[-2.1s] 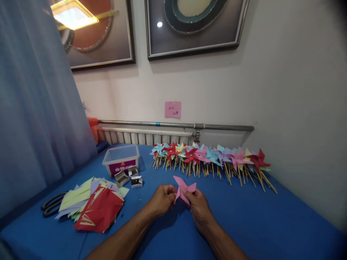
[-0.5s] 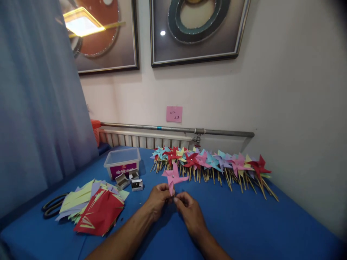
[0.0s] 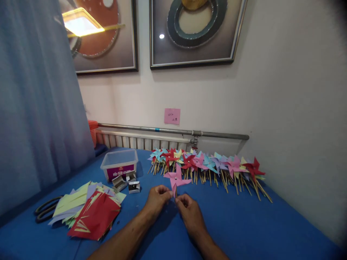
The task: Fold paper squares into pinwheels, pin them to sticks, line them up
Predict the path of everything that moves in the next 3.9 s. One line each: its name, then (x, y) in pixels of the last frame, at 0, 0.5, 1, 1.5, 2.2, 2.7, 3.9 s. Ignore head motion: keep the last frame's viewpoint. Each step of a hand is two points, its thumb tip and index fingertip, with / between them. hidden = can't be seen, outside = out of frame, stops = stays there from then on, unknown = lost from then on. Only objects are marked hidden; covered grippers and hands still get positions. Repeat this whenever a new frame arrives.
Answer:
pink paper pinwheel on a stick: (176, 179) (174, 180) (178, 179) (180, 181) (212, 169) stops
left hand: (174, 191)/(170, 195) (169, 190)/(165, 196) (179, 199)/(172, 204) (173, 205)/(174, 210) (171, 207)/(173, 211) (172, 208)/(174, 213) (172, 209)/(174, 214)
right hand: (176, 197)/(176, 203) (174, 199)/(174, 205) (178, 198)/(177, 203) (182, 199)/(181, 204) (213, 184)/(210, 185) (213, 183)/(210, 186) (218, 179)/(214, 184)

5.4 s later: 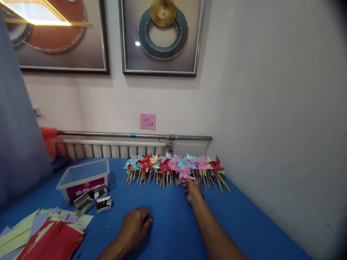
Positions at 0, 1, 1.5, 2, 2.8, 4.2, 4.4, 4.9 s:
red paper square: (51, 243) (51, 243) (51, 243) (51, 243) (55, 246) (141, 200) (153, 205) (151, 206)
left hand: (147, 218)/(150, 223) (147, 216)/(149, 222) (142, 213)/(141, 215) (97, 254)/(102, 249) outside (140, 199)/(141, 203) (149, 197)/(148, 204) (148, 197)/(143, 202)
right hand: (185, 176)/(185, 179) (180, 178)/(180, 185) (138, 223)/(144, 238) (137, 226)/(137, 229) (138, 225)/(138, 231) (147, 201)/(145, 195) (154, 196)/(153, 197) (151, 199)/(151, 199)

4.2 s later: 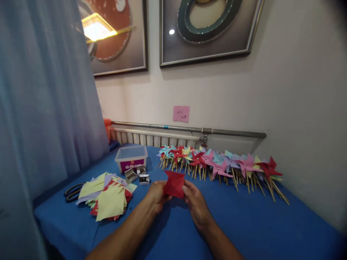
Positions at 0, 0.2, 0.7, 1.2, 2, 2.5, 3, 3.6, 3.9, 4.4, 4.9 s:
red paper square: (175, 184) (186, 191) (184, 191) (186, 192) (187, 192) (189, 190) (188, 190) (186, 190) (183, 192) stops
left hand: (174, 183)/(175, 186) (183, 183)/(182, 189) (182, 183)/(177, 186) (180, 185)/(178, 186) (180, 186)/(182, 187) (181, 189)/(187, 191) (181, 189)/(186, 191) (184, 188)/(180, 190) (183, 189)/(176, 191) stops
right hand: (182, 185)/(179, 180) (188, 183)/(186, 184) (185, 185)/(184, 185) (184, 188)/(184, 187) (186, 186)/(184, 187) (188, 185)/(187, 187) (188, 184)/(185, 186) (184, 187)/(184, 185) (182, 188)/(181, 187) stops

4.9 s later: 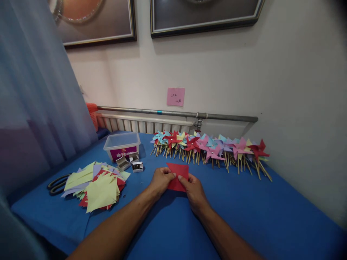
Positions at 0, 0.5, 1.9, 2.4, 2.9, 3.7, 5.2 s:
right hand: (177, 174)/(175, 173) (186, 168)/(182, 171) (178, 173)/(182, 170) (179, 173)/(182, 170) (179, 173)/(182, 171) (182, 171)/(181, 167) (179, 175)/(181, 169)

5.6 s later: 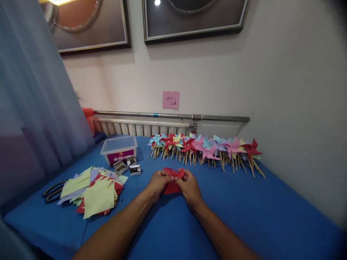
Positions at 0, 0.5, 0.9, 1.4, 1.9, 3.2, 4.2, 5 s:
red paper square: (173, 181) (166, 174) (167, 172) (170, 172) (171, 172) (174, 177) (180, 174) (174, 178)
left hand: (177, 178)/(169, 180) (167, 170)/(161, 172) (169, 174)/(165, 173) (170, 174)/(164, 173) (172, 174)/(166, 175) (176, 176)/(169, 179) (171, 183)/(170, 179) unknown
right hand: (174, 176)/(176, 171) (167, 187)/(168, 173) (172, 176)/(171, 179) (173, 175)/(174, 181) (175, 177)/(175, 182) (173, 174)/(173, 175) stops

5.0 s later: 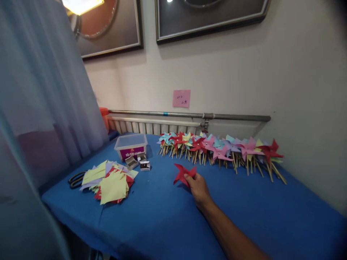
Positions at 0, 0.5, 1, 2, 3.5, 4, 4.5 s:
small metal pin: hidden hidden hidden hidden (176, 168) (182, 173) (182, 174)

